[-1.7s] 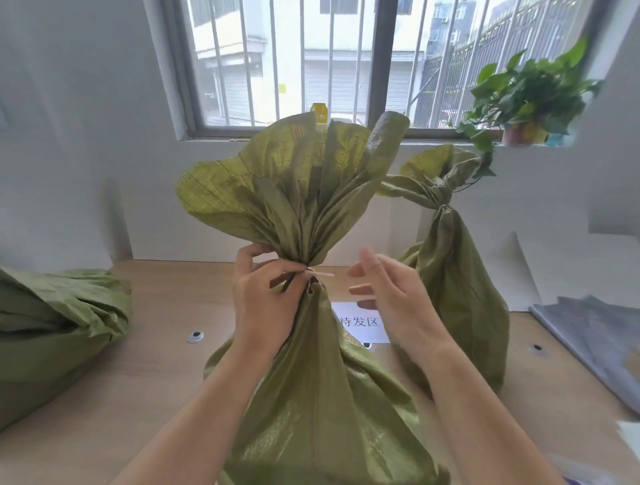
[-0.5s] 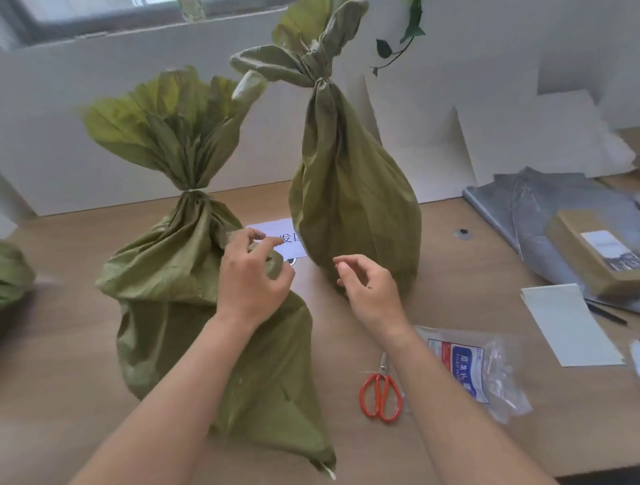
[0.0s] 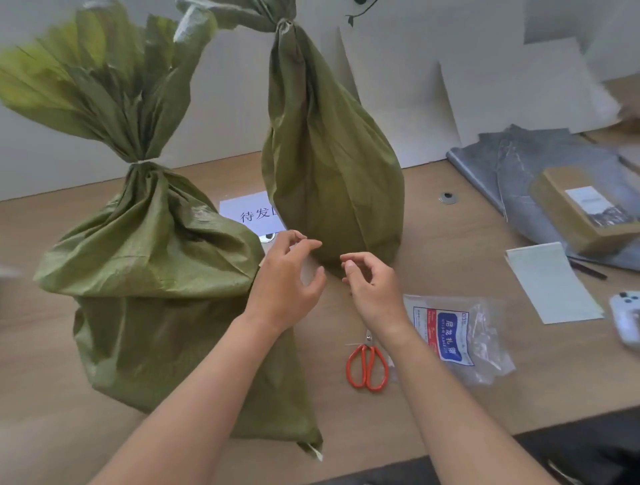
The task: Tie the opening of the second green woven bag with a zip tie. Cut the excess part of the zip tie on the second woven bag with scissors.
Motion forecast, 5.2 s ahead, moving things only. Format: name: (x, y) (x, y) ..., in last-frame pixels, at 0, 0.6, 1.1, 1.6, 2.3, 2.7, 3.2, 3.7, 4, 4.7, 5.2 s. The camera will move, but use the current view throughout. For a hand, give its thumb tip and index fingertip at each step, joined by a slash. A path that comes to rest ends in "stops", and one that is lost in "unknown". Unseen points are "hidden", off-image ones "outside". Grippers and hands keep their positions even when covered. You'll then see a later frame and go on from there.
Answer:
green woven bag: (165, 285) (165, 285) (165, 285) (165, 285) (200, 279) (202, 271) (196, 271) (163, 275) (147, 287) (134, 297) (112, 296)
red-handled scissors: (367, 360) (365, 353) (363, 344) (357, 271) (157, 129) (150, 119) (192, 111) (117, 142) (58, 144) outside outside
white zip tie (tail piece): (146, 161) (146, 161) (146, 161) (146, 161) (127, 139) (157, 147) (158, 147) (71, 158) (44, 167) (8, 164) outside
left hand: (320, 270)/(318, 246) (343, 318)/(348, 298) (342, 320)/(342, 307) (352, 244)/(339, 225) (63, 128)/(76, 115) (129, 144)/(127, 127) (141, 135)/(142, 137) (38, 139)/(35, 133) outside outside outside
right hand: (348, 262)/(339, 260) (371, 355)/(368, 353) (363, 346)/(380, 349) (347, 269)/(347, 284) (190, 148)/(209, 166) (177, 144)/(198, 155) (203, 140)/(219, 148) (145, 172)/(154, 159) (109, 177)/(120, 159) (76, 176)/(69, 150) (72, 178)/(61, 154)

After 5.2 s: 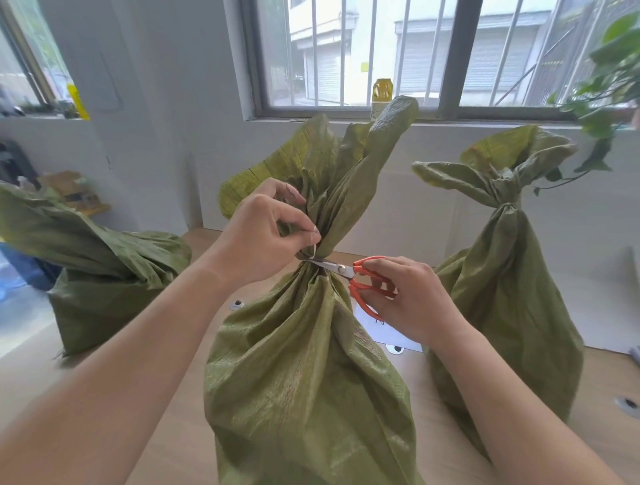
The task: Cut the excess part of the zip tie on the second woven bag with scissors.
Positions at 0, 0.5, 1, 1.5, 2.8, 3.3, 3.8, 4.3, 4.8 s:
green woven bag: (310, 365) (311, 360) (311, 360) (308, 358) (338, 370) stops
red-handled scissors: (357, 276) (352, 276) (346, 278) (341, 276) (372, 300) (445, 350) outside outside outside
white zip tie (tail piece): (314, 250) (312, 249) (308, 245) (305, 245) (309, 253) (388, 314) (526, 482) outside outside
left hand: (318, 238)/(321, 231) (316, 236)/(319, 232) (313, 234)/(316, 231) (310, 234)/(312, 231) (306, 240)/(301, 244) (389, 297)/(382, 303) (506, 441)/(503, 443) outside outside
right hand: (358, 287)/(356, 269) (356, 289)/(354, 272) (346, 290)/(354, 284) (347, 291)/(349, 283) (367, 310)/(369, 311) (432, 347)/(433, 353) outside outside outside

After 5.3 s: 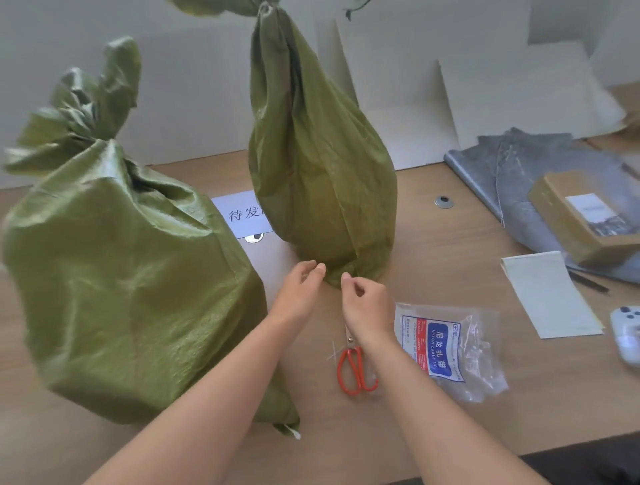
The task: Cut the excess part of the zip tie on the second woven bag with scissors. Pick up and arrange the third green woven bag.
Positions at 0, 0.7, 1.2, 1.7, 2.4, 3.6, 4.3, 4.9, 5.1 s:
green woven bag: (130, 280) (130, 280) (111, 258) (123, 259) (66, 163) (128, 197) (117, 171) stops
left hand: (320, 263)/(319, 260) outside (50, 176)/(51, 181) (59, 199)/(74, 177) outside (79, 165)/(71, 138) (76, 151)/(85, 153) outside/(17, 134) outside
right hand: (346, 273)/(343, 301) (70, 64)/(77, 115) (9, 200)/(113, 171) (98, 208)/(98, 203) (25, 93)/(16, 100) (97, 161)/(103, 150) (78, 142)/(96, 131) (14, 116)/(38, 115) outside

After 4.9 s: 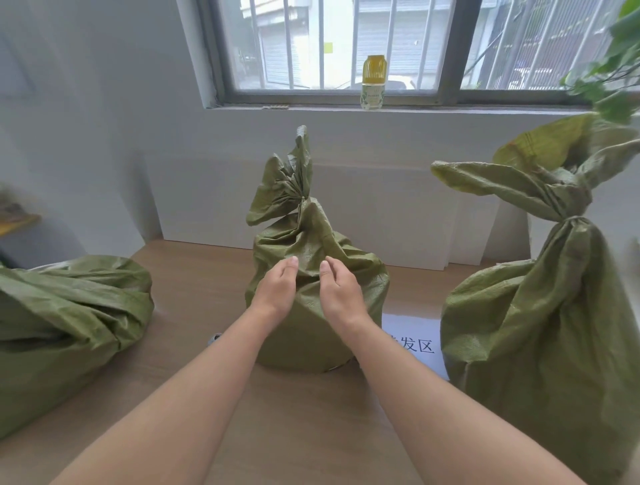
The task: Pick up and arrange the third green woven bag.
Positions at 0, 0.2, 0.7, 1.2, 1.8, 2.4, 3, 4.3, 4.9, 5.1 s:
green woven bag: (65, 325) (65, 325) (65, 325) (65, 325) outside outside outside (370, 438) (434, 457) (430, 436)
left hand: (292, 258)/(298, 260) (252, 270)/(256, 267) (20, 292)/(48, 288) outside outside outside outside (454, 34)/outside (389, 205)/(379, 234) (405, 264)/(351, 240)
right hand: (326, 261)/(327, 254) (291, 268)/(291, 264) (80, 284)/(96, 277) outside/(12, 270) outside outside outside (602, 223)/(557, 191) outside outside

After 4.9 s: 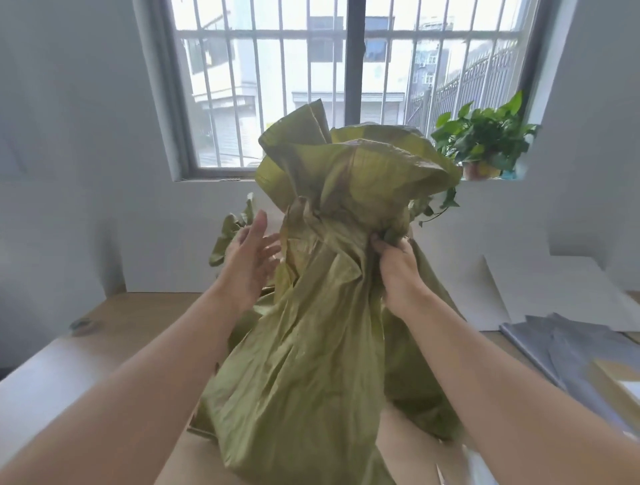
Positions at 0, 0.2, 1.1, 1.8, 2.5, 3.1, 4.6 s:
green woven bag: (320, 340) (316, 328) (305, 307) (282, 320) (271, 320) (275, 328) (278, 341)
left hand: (265, 209)/(274, 226) (275, 227)/(273, 240) (239, 235)/(247, 227) (229, 210)/(232, 206) (209, 191)/(250, 209) (259, 228)/(256, 196) (301, 295)/(296, 256)
right hand: (373, 239)/(374, 233) (368, 231)/(365, 230) (386, 216)/(394, 217) (351, 207)/(356, 208) (334, 207)/(329, 213) (291, 204)/(299, 213) (276, 204)/(269, 212)

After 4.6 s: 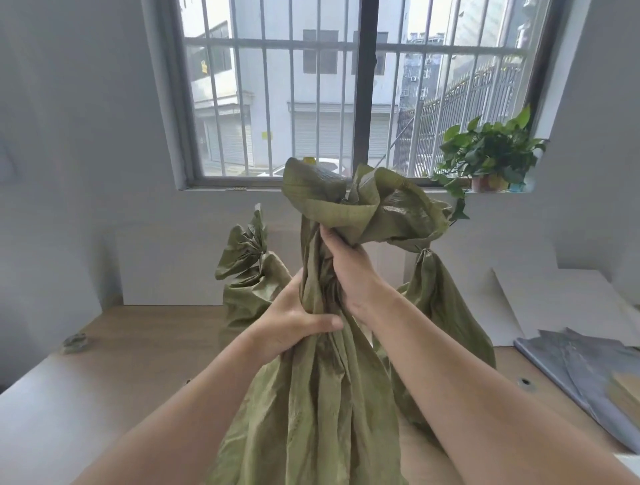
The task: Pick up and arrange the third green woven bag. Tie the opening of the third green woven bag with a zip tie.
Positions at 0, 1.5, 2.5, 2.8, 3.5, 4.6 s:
green woven bag: (325, 375) (326, 412) (326, 430) (322, 434) (333, 447) outside
left hand: (350, 323)/(334, 277) (332, 341)/(339, 344) (345, 339)/(334, 305) (349, 345)/(339, 324) (362, 349)/(375, 347) (532, 450)/(538, 448)
right hand: (319, 221)/(309, 229) (306, 231)/(323, 252) (294, 278)/(302, 273) (301, 284)/(309, 285) (332, 288)/(342, 284) (590, 467)/(570, 451)

